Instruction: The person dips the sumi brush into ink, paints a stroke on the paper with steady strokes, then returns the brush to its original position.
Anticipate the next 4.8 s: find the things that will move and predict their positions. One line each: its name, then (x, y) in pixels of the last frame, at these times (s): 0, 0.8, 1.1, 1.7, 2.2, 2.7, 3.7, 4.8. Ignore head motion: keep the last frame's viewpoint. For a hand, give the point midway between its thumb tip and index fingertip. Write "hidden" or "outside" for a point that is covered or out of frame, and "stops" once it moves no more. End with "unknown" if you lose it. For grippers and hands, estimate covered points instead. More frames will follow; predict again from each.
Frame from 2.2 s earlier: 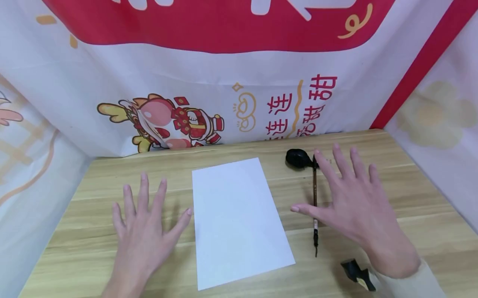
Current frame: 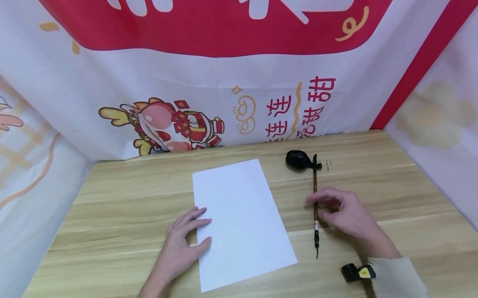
brown calligraphy brush: (315, 204) (315, 204) (316, 203) (321, 195) (320, 191) (321, 169) (319, 130) (332, 136)
right hand: (309, 207) (309, 214) (311, 213) (319, 204) (320, 197) (318, 161) (315, 123) (335, 125)

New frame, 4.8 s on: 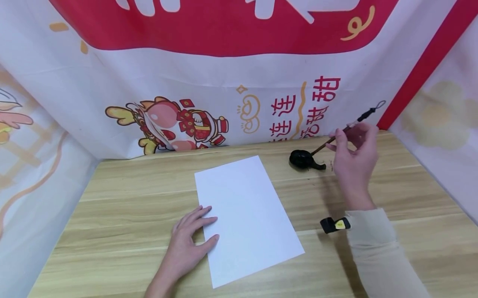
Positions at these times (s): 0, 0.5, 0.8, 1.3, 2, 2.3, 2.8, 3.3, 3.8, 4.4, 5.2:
brown calligraphy brush: (337, 136) (349, 139) (342, 134) (346, 135) (344, 134) (337, 135) (345, 138) (344, 141) (345, 139) (341, 140) (338, 142)
right hand: (339, 125) (354, 127) (345, 124) (349, 124) (346, 124) (338, 125) (349, 129) (345, 132) (345, 132) (341, 132) (340, 132)

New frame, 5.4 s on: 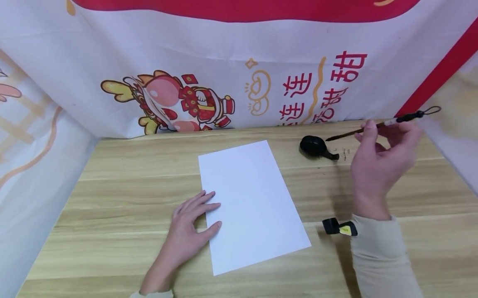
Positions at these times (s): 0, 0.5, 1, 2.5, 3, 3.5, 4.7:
brown calligraphy brush: (372, 127) (362, 130) (362, 130) (370, 129) (363, 130) stops

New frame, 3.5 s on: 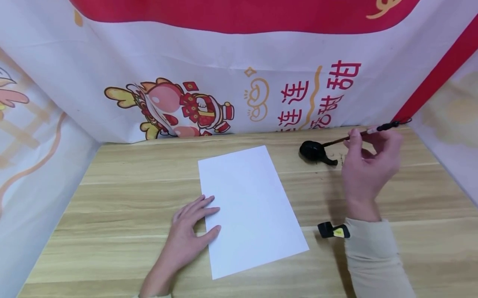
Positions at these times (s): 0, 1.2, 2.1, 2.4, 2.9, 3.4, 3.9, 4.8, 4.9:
brown calligraphy brush: (357, 136) (358, 135) (279, 148) (251, 161) (238, 170) (231, 173) (233, 173) stops
right hand: (359, 127) (361, 126) (282, 142) (251, 155) (236, 165) (230, 168) (230, 168) stops

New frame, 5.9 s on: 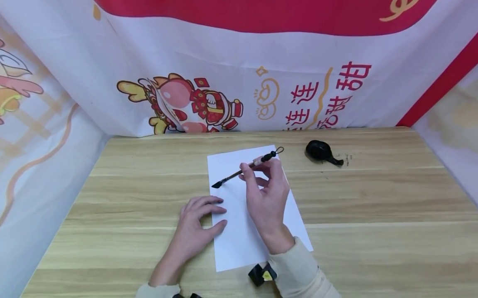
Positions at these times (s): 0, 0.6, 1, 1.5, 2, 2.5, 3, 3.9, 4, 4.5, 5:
brown calligraphy brush: (246, 169) (247, 168) (247, 168) (248, 169) (249, 169) (250, 169) (251, 169) (251, 170) (252, 170) (255, 169) (260, 167)
right hand: (244, 163) (245, 162) (246, 163) (247, 162) (248, 162) (248, 162) (249, 162) (248, 165) (248, 164) (253, 162) (258, 160)

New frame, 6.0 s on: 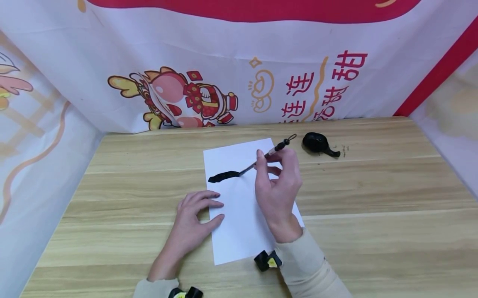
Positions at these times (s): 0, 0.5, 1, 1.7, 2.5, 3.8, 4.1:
brown calligraphy brush: (262, 159) (268, 157) (271, 156) (276, 154) (285, 152) (300, 148) (302, 148)
right hand: (261, 153) (266, 151) (269, 149) (275, 148) (285, 145) (301, 141) (303, 140)

